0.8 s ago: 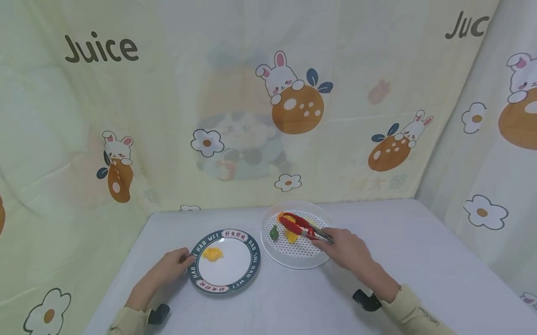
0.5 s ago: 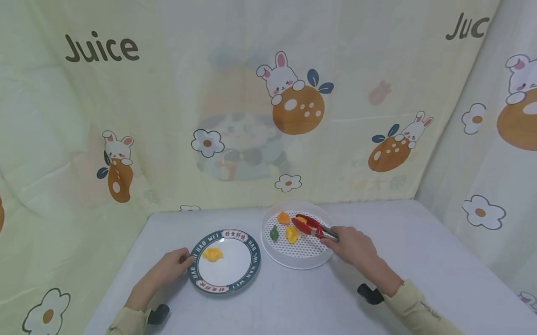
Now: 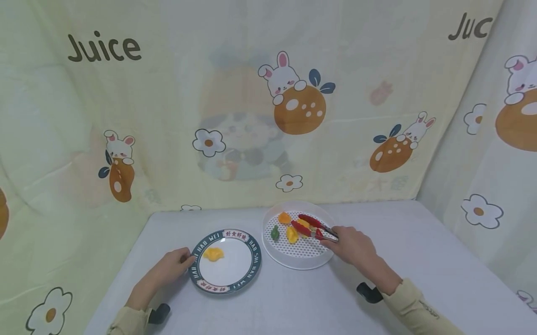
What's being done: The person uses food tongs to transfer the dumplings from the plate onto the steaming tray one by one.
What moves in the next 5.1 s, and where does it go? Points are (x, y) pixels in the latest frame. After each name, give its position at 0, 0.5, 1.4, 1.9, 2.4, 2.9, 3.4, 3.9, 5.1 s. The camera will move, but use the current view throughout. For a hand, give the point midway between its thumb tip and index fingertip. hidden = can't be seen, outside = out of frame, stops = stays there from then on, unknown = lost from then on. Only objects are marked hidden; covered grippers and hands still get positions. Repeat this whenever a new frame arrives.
red-tipped metal food tongs: (318, 230) (317, 216) (277, 233) (241, 256) (234, 258) (234, 250) (259, 243) (299, 239) hidden
yellow dumpling: (214, 253) (214, 253) (214, 253) (214, 253) (215, 250) (216, 242) (238, 233) (276, 232) (288, 245)
right hand: (334, 239) (332, 227) (294, 240) (260, 258) (254, 263) (256, 257) (278, 251) (317, 244) unknown

